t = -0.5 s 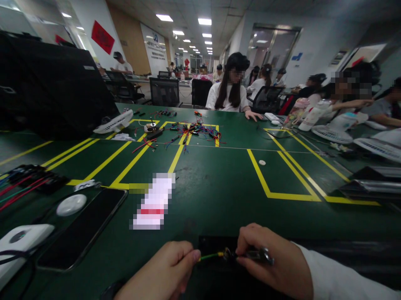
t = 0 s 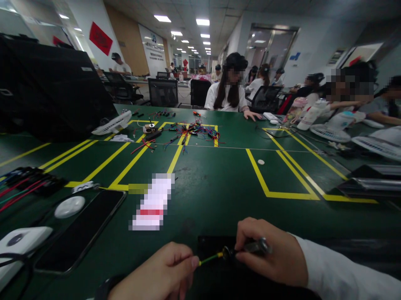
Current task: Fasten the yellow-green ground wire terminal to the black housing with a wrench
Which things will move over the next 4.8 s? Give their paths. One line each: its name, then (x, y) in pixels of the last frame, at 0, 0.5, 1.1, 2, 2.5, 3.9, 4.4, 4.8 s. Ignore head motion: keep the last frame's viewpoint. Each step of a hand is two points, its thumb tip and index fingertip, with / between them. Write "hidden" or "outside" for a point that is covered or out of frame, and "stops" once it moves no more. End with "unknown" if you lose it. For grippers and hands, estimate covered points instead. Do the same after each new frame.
silver open-end wrench: (253, 247) (256, 257) (256, 248) (254, 252) (259, 254) (254, 261) (254, 263) (252, 259)
yellow-green ground wire: (208, 259) (207, 253) stops
left hand: (202, 256)/(191, 282) (200, 246)/(190, 269) (200, 244)/(192, 265) (200, 245)/(191, 266) stops
right hand: (246, 258)/(241, 254) (247, 262)/(243, 260) (249, 255)/(244, 254) (244, 257)/(239, 257) (247, 255)/(247, 255) (242, 264)/(247, 266) (241, 262)/(239, 264) (241, 262)/(238, 263)

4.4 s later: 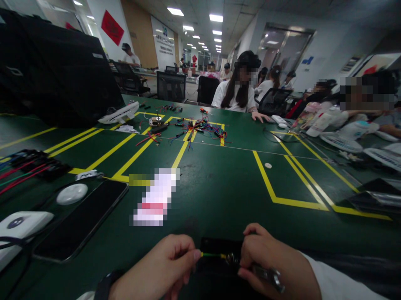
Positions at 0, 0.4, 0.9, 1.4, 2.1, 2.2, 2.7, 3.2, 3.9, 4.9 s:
silver open-end wrench: (262, 272) (260, 269) (265, 260) (258, 258) (258, 263) (258, 263) (258, 263) (260, 263) (258, 259) (259, 268)
right hand: (247, 269)/(246, 272) (248, 270)/(246, 271) (254, 262)/(248, 265) (248, 259)/(245, 270) (246, 265)/(244, 268) (246, 263)/(244, 268) (247, 261)/(245, 272) (245, 264)/(245, 270) (247, 261)/(245, 269) (242, 265)/(241, 274)

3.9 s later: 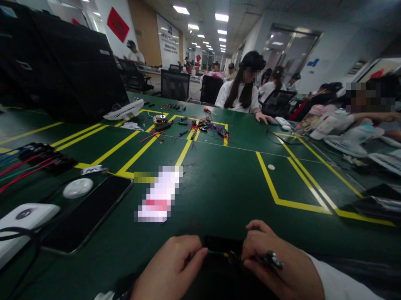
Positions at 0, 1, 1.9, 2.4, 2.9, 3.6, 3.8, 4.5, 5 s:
silver open-end wrench: (263, 259) (263, 269) (265, 268) (266, 272) (269, 272) (268, 273) (271, 255) (267, 268) (270, 253)
right hand: (251, 261)/(250, 269) (246, 265)/(245, 273) (250, 266)/(249, 275) (249, 268)/(248, 277) (251, 270)/(255, 282) (250, 266)/(250, 277) (255, 255)/(255, 266) (248, 264)/(250, 276) (255, 258)/(255, 266)

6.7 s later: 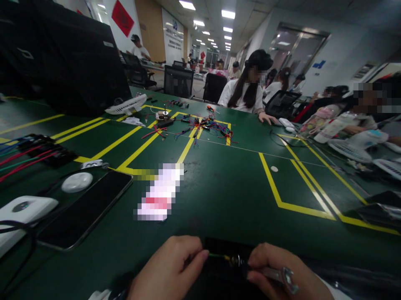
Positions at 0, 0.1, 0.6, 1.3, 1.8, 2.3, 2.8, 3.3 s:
silver open-end wrench: (271, 272) (269, 271) (271, 271) (274, 274) (272, 272) (281, 264) (272, 279) (278, 260)
right hand: (252, 273)/(253, 276) (251, 271)/(252, 276) (253, 269)/(253, 279) (255, 273)/(261, 282) (253, 271)/(258, 279) (262, 261)/(268, 272) (252, 273)/(255, 281) (261, 262)/(262, 266)

